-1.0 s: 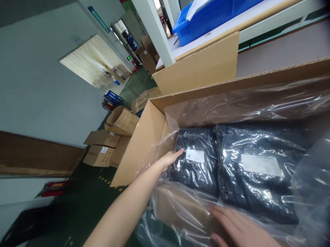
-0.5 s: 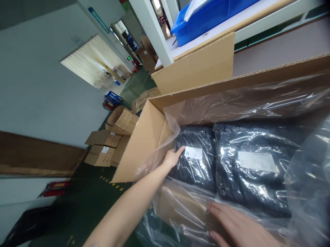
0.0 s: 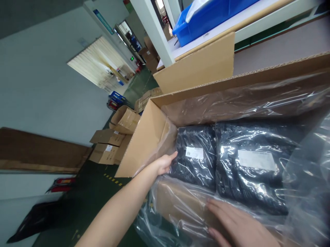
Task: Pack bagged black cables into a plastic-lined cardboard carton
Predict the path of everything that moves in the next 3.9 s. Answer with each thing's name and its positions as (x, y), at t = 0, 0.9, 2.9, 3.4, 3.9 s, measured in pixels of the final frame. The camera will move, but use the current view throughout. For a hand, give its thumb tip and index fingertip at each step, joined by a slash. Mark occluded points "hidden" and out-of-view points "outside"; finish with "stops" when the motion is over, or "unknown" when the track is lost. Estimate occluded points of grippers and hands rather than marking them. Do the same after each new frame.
clear bag of black cables: (195, 156) (190, 154) hidden hidden outside
left hand: (177, 151)/(181, 160) (182, 151)/(181, 153) unknown

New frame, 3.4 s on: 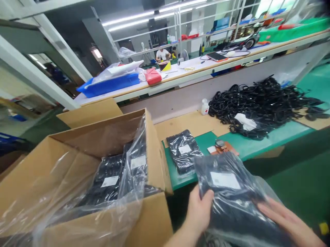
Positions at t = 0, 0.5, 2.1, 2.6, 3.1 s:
clear bag of black cables: (229, 194) (185, 148) hidden hidden hidden
clear bag of black cables: (107, 180) (107, 180) (107, 180) (106, 186) (113, 185)
left hand: (211, 189)/(212, 184) (179, 154)/(174, 153) (74, 228)/(90, 208) outside/(68, 235) outside/(82, 238)
right hand: (258, 202)/(249, 195) (197, 148)/(197, 147) unknown

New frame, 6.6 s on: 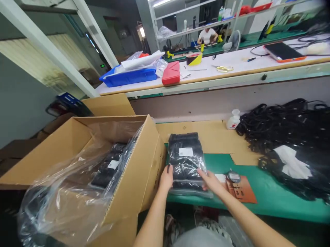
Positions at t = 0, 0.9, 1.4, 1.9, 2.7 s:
clear bag of black cables: (186, 160) (186, 167) stops
right hand: (196, 168)/(198, 171) (204, 191)/(213, 203) (206, 192)/(209, 201) (206, 193)/(208, 205) (204, 192)/(210, 207)

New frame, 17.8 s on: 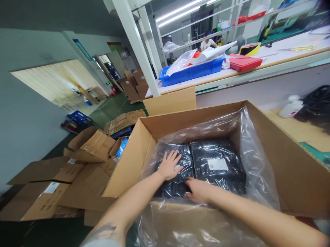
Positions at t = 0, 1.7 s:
left hand: (181, 167)/(180, 156) (212, 166)/(206, 165)

